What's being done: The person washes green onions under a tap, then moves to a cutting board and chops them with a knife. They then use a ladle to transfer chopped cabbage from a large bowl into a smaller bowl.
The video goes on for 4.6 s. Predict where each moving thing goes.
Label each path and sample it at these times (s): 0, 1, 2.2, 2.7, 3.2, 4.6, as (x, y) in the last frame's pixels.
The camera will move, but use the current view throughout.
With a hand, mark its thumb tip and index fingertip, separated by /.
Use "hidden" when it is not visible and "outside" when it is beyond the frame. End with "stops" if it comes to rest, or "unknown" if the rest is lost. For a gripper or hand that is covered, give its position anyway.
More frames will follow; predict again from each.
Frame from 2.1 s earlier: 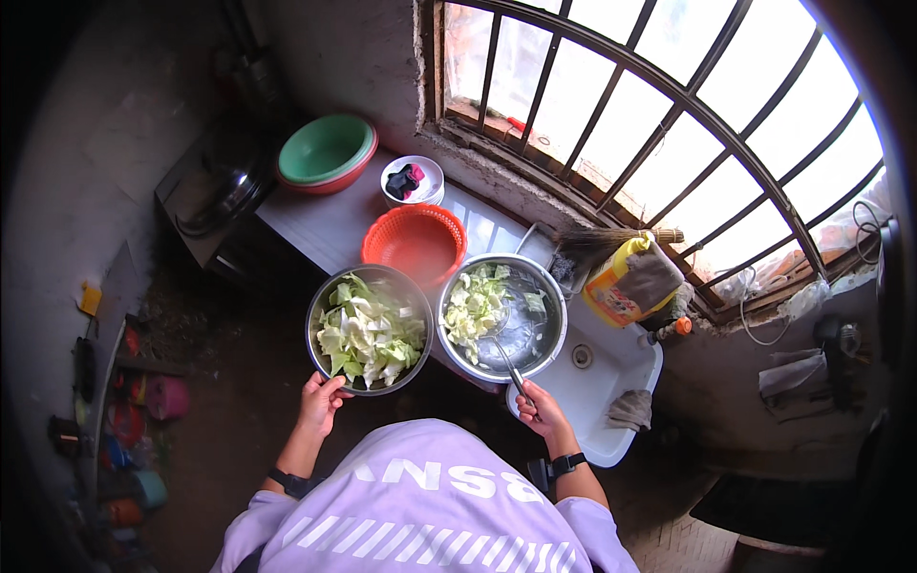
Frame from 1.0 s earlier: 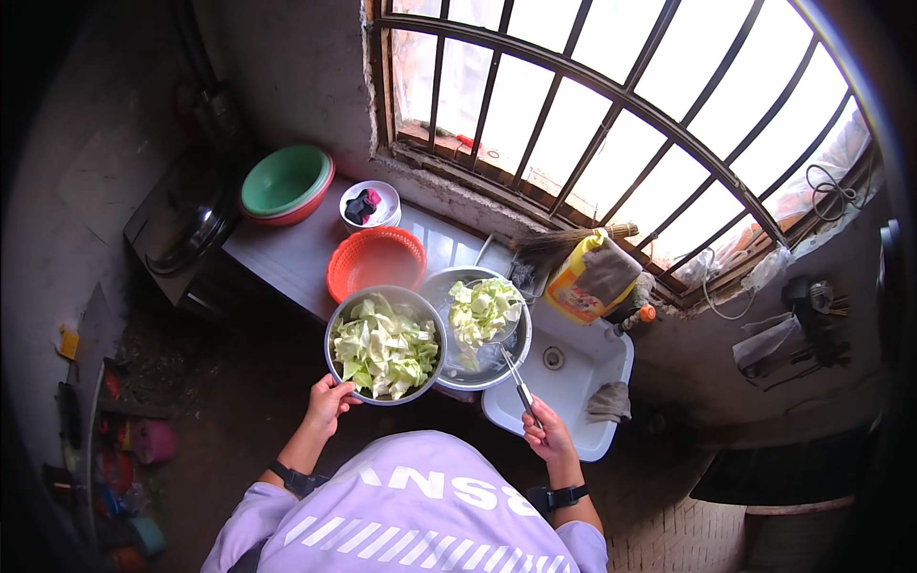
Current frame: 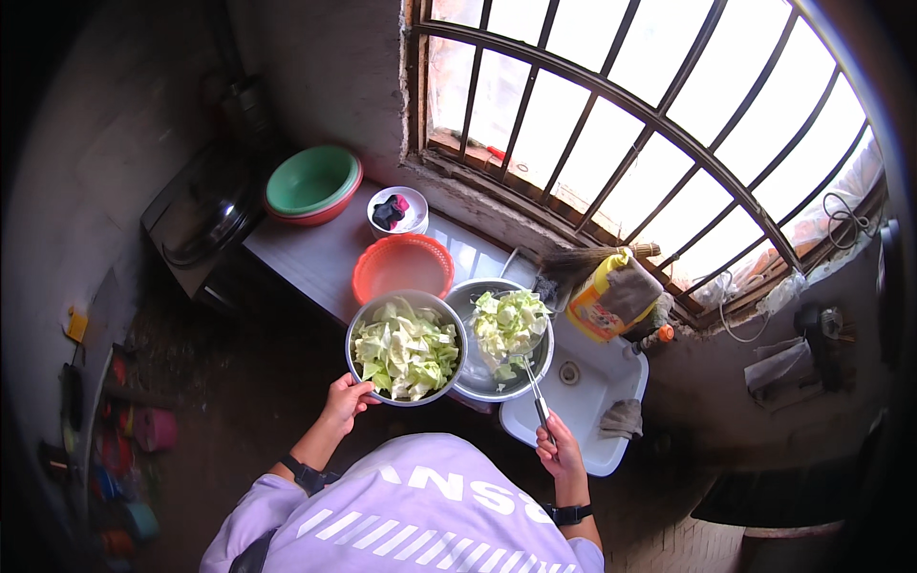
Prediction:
small steel bowl of cabbage: (405, 348) (401, 331) (404, 331) (408, 331) (415, 347) (480, 344)
wire skimmer ladle: (512, 327) (516, 329) (521, 322) (521, 323) (520, 322) (547, 278)
left hand: (371, 385)/(369, 381) (360, 361)/(358, 358) (361, 360)/(360, 358) (365, 360)/(364, 357) (374, 378)/(370, 377) (436, 376)/(433, 374)
right hand: (553, 418)/(541, 406) (535, 431)/(529, 417) (543, 428)/(536, 413) (542, 428)/(536, 412) (553, 424)/(543, 410) (574, 408)/(583, 384)

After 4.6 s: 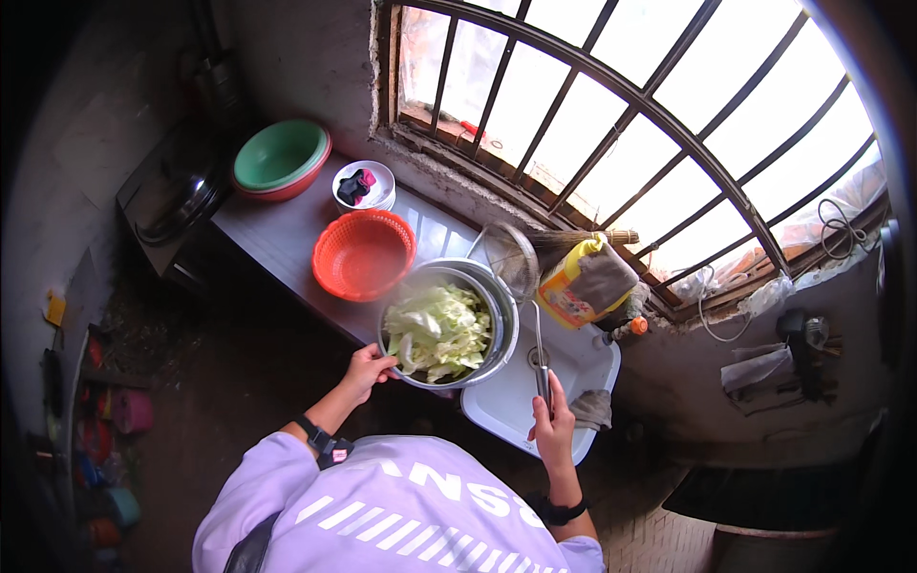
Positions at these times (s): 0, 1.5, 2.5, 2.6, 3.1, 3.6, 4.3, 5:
small steel bowl of cabbage: (440, 328) (316, 354) (317, 353) (315, 355) (312, 357) (316, 358) (320, 353) (330, 357)
wire skimmer ladle: (512, 262) (449, 310) (446, 325) (436, 314) (431, 307) (430, 305) (434, 328) (423, 321)
left hand: (394, 360)/(391, 358) (295, 402)/(290, 401) (296, 401)/(292, 399) (295, 402)/(290, 400) (291, 402)/(286, 401) (294, 402)/(289, 400) (295, 395)/(290, 395) (306, 396)/(303, 394)
right hand: (535, 402)/(546, 377) (499, 391)/(489, 384) (497, 390)/(489, 385) (483, 383)/(476, 379) (474, 386)/(465, 381) (473, 386)/(467, 389) (493, 404)/(482, 396) (482, 396)/(476, 387)

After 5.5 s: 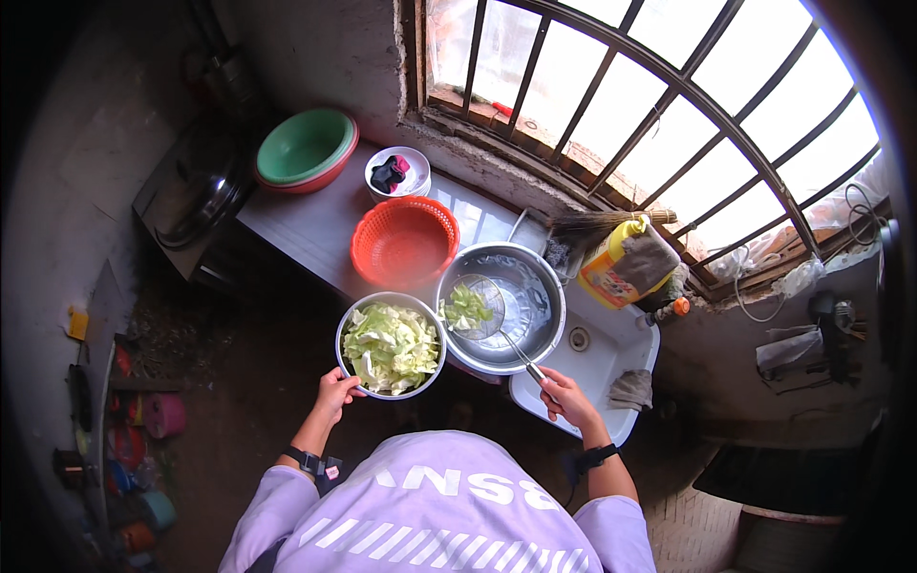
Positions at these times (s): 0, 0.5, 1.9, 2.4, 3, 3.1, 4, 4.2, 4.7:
small steel bowl of cabbage: (391, 345) (391, 345) (321, 284) (313, 232) stops
wire skimmer ladle: (474, 308) (477, 309) (474, 306) (476, 308) (474, 306) (475, 305) (519, 285) (513, 291) (536, 287)
left hand: (358, 378)/(354, 378) (356, 377)/(353, 376) (307, 330)/(302, 328) (307, 268)/(302, 268) (433, 352)/(436, 327) (439, 350)/(438, 322) (330, 288)/(331, 287) (307, 262)/(314, 268) (306, 264)/(305, 263)
right hand: (544, 380)/(533, 371) (552, 381)/(540, 371) (540, 384)/(529, 375) (515, 401)/(509, 391) (522, 392)/(514, 383) (525, 392)/(515, 383) (564, 392)/(553, 379) (551, 402)/(542, 390) (541, 412)/(534, 396)

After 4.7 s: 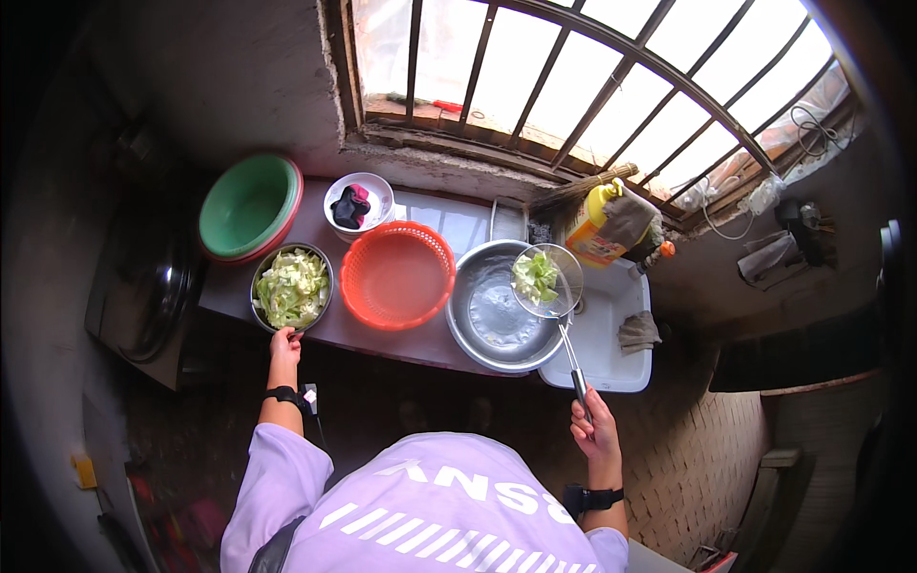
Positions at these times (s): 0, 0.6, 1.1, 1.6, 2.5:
small steel bowl of cabbage: (292, 288) (306, 345) (455, 354) (488, 383) (492, 382)
wire skimmer ladle: (547, 281) (536, 288) (562, 264) (542, 282) (540, 282)
left hand: (291, 327)/(289, 327) (294, 399)/(286, 397) (405, 402)/(397, 395) (435, 418)/(429, 411) (435, 413)/(429, 408)
right hand: (592, 393)/(580, 380) (585, 374)/(573, 364) (617, 367)/(603, 353) (607, 369)/(591, 357) (605, 365)/(587, 356)

